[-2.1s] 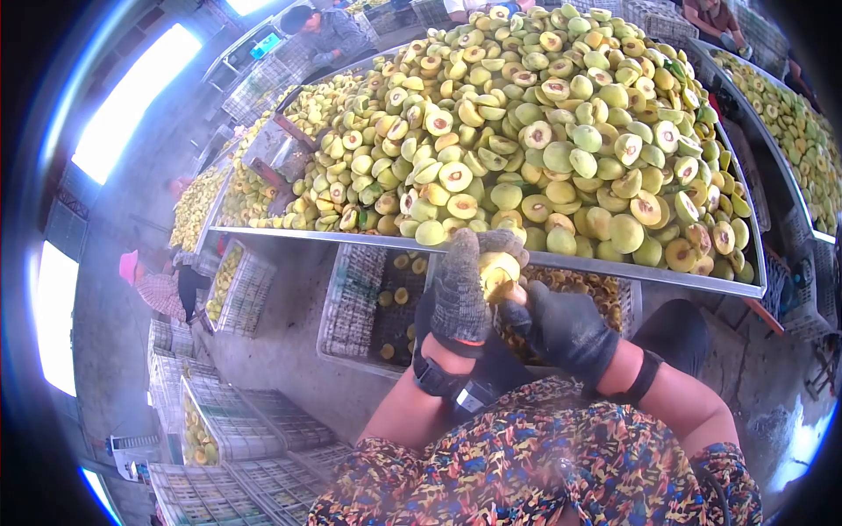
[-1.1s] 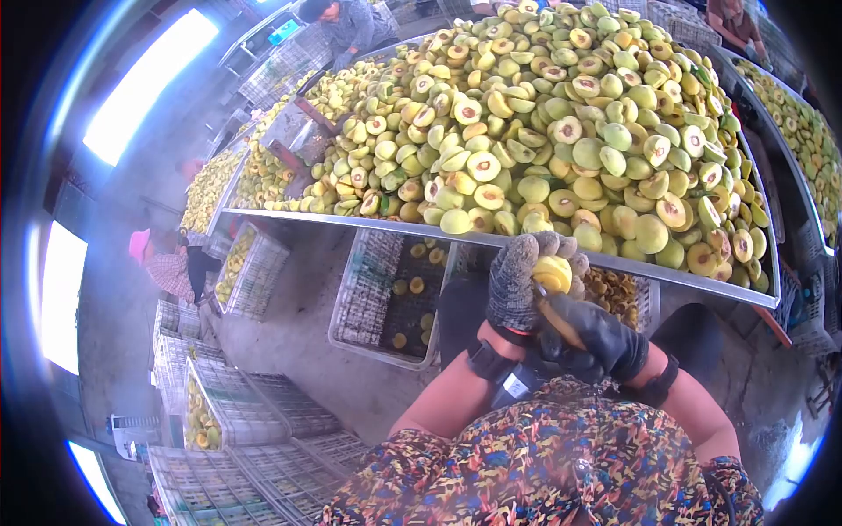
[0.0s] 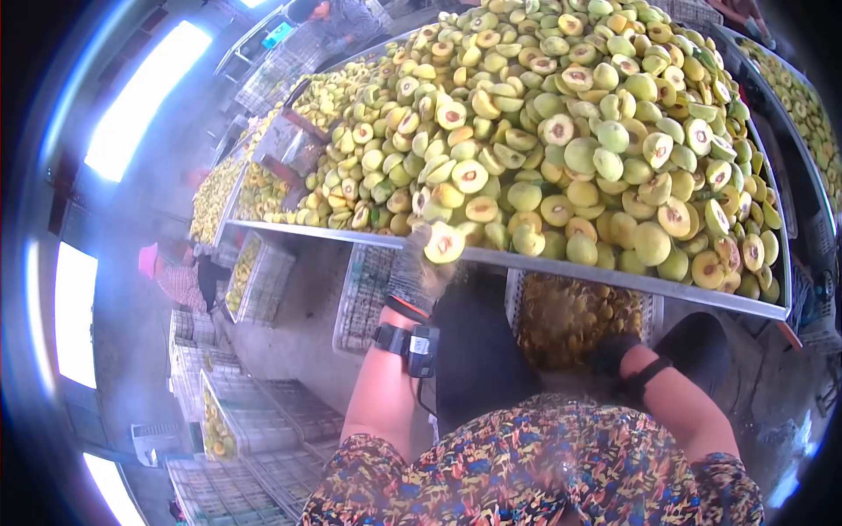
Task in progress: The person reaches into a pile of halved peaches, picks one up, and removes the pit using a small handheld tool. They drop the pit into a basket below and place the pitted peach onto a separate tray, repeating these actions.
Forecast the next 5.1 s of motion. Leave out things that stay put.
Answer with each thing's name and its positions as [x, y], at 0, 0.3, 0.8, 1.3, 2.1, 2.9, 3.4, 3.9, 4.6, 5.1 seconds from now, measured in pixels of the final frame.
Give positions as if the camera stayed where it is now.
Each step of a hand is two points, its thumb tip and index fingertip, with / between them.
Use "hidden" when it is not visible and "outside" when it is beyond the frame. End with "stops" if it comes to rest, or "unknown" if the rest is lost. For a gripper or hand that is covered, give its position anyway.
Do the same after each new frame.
small pitting tool with wooden handle: hidden hidden [524, 320] [526, 366] hidden [554, 298] [537, 311] [530, 318] [544, 308] [551, 303]
yellow-green peach half: [443, 243] [464, 276] [500, 318] [500, 317] [402, 280] hidden hidden hidden hidden hidden
yellow-green peach half: [482, 209] [482, 209] [482, 209] [482, 209] [482, 209] [502, 251] [520, 295] [520, 296] [404, 274] hidden
left hand: [423, 228]/[436, 222] [417, 248]/[459, 240] [472, 275]/[500, 267] [482, 273]/[509, 275] [403, 265]/[391, 258] [515, 260]/[506, 233] [493, 267]/[517, 250] [497, 263]/[521, 256] [420, 261]/[401, 248] [463, 228]/[457, 217]
right hand: [591, 362]/[590, 354] [576, 354]/[586, 346] [526, 347]/[535, 340] [533, 375]/[511, 374] [577, 332]/[571, 319] [559, 338]/[554, 314] [544, 332]/[554, 329] [534, 336]/[525, 346] [581, 337]/[571, 326] [557, 322]/[560, 317]

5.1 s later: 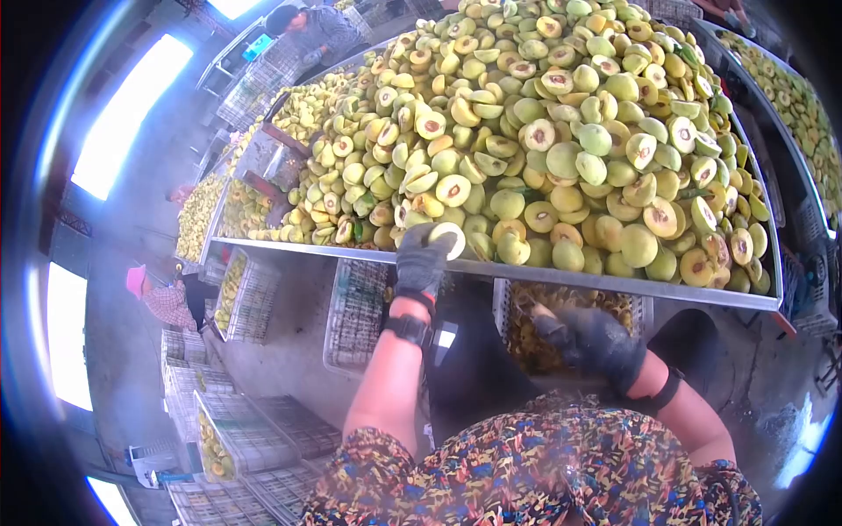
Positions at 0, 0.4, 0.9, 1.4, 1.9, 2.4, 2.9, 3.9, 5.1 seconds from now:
small pitting tool with wooden handle: [539, 312] [509, 311] [519, 357] [526, 330] [532, 304] [519, 307] [504, 328] [505, 320] [522, 381]
yellow-green peach half: [446, 241] [488, 301] [506, 315] hidden hidden hidden hidden hidden hidden
yellow-green peach half: [480, 245] [480, 245] [480, 245] [480, 245] [454, 251] [502, 303] [484, 321] [485, 308] [505, 335]
left hand: [447, 239]/[441, 228] [459, 282]/[480, 263] [494, 293]/[510, 284] [463, 261]/[458, 235] [447, 241]/[463, 237] [470, 273]/[493, 251] [469, 285]/[493, 273] [449, 270]/[478, 257] [496, 294]/[515, 291]
right hand: [547, 331]/[549, 325] [513, 327]/[519, 328] [520, 359]/[512, 368] [548, 338]/[547, 339] [540, 333]/[535, 321] [523, 335]/[524, 331] [507, 363]/[505, 358] [502, 345]/[500, 342] [529, 377]/[517, 403]

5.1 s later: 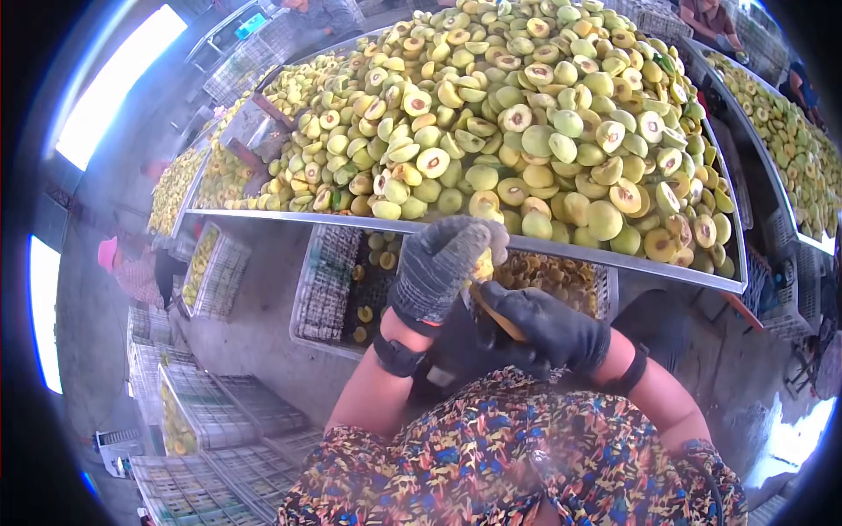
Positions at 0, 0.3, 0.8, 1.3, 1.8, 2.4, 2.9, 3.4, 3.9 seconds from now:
small pitting tool with wooden handle: [497, 314] [504, 318] [511, 295] [518, 274] [523, 255] [503, 260] [497, 279] hidden hidden
yellow-green peach half: [482, 266] [488, 276] [378, 235] hidden hidden hidden hidden hidden hidden
yellow-green peach half: [450, 201] [450, 201] [450, 201] [456, 207] [465, 217] [487, 249] [488, 259] [375, 256] hidden
left hand: [475, 228]/[491, 232] [491, 249]/[505, 259] [387, 230]/[379, 219] [455, 217]/[451, 199] [461, 225]/[459, 187] [459, 223]/[483, 215] [484, 222]/[496, 232] [380, 244]/[375, 235] [490, 198]/[466, 182]
right hand: [506, 303]/[491, 343] [499, 287]/[499, 345] [517, 312]/[518, 308] [528, 294]/[521, 294] [529, 288]/[530, 267] [503, 283]/[515, 280] [499, 297]/[499, 293] [526, 314]/[511, 299] [534, 288]/[535, 290]

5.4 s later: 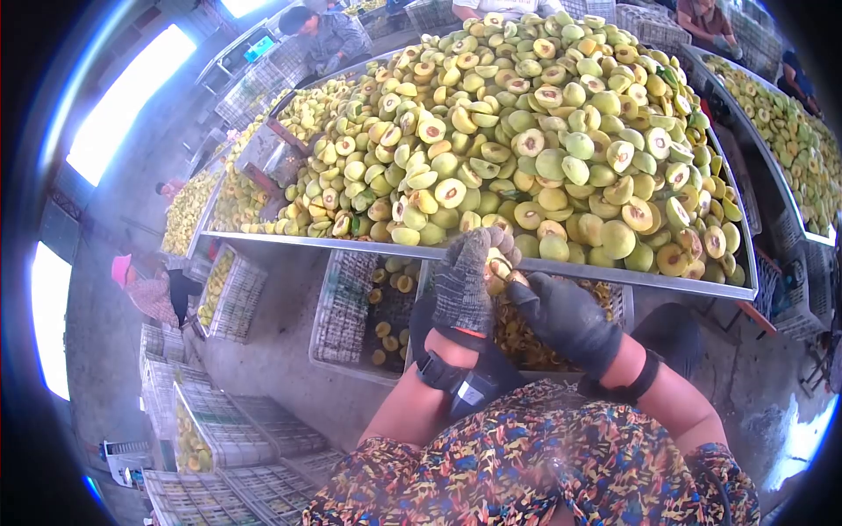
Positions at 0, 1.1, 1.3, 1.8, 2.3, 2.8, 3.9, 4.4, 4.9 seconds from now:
small pitting tool with wooden handle: [513, 276] hidden hidden [543, 256] [524, 275] [518, 299] hidden [528, 268] [522, 287]
yellow-orange peach half: [496, 270] [384, 273] hidden hidden hidden hidden hidden hidden hidden
yellow-green peach half: [508, 242] [508, 242] [508, 242] [494, 241] [510, 263] [514, 271] hidden hidden hidden
yellow-green peach half: hidden [493, 218] [493, 218] [493, 218] [493, 218] [493, 218] [479, 218] [502, 261] [497, 278]
left hand: [473, 235]/[493, 235] [394, 258]/[383, 252] [473, 224]/[463, 206] [496, 228]/[493, 212] [502, 250]/[500, 232] [503, 244]/[508, 243] [489, 223]/[467, 211] [475, 241]/[501, 227] [479, 246]/[501, 237]
right hand: [515, 293]/[520, 285] [547, 328]/[554, 333] [546, 316]/[545, 326] [547, 275]/[542, 259] [529, 291]/[521, 311] [514, 306]/[508, 331] [539, 310]/[543, 309] [526, 282]/[520, 280] [522, 308]/[526, 315]

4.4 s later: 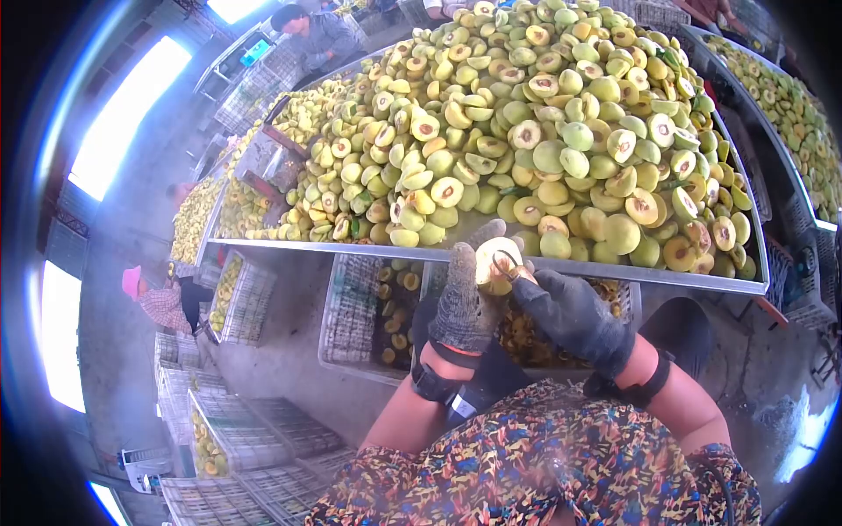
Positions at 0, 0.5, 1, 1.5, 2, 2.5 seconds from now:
small pitting tool with wooden handle: [521, 274] [516, 294] [531, 346] [534, 306] [536, 275] [504, 292]
yellow-green peach half: [497, 263] [493, 282] [512, 292] [384, 265] hidden hidden
yellow-green peach half: [446, 191] [446, 191] [446, 191] [446, 191] [463, 226] [485, 278]
left hand: [465, 247]/[493, 229] [469, 252]/[493, 241] [497, 277]/[511, 269] [398, 265]/[375, 246] [471, 230]/[461, 208] [451, 254]/[477, 240]
right hand: [518, 290]/[515, 285] [515, 316]/[522, 322] [514, 364]/[502, 335] [543, 327]/[545, 323] [542, 289]/[538, 282] [503, 315]/[515, 305]

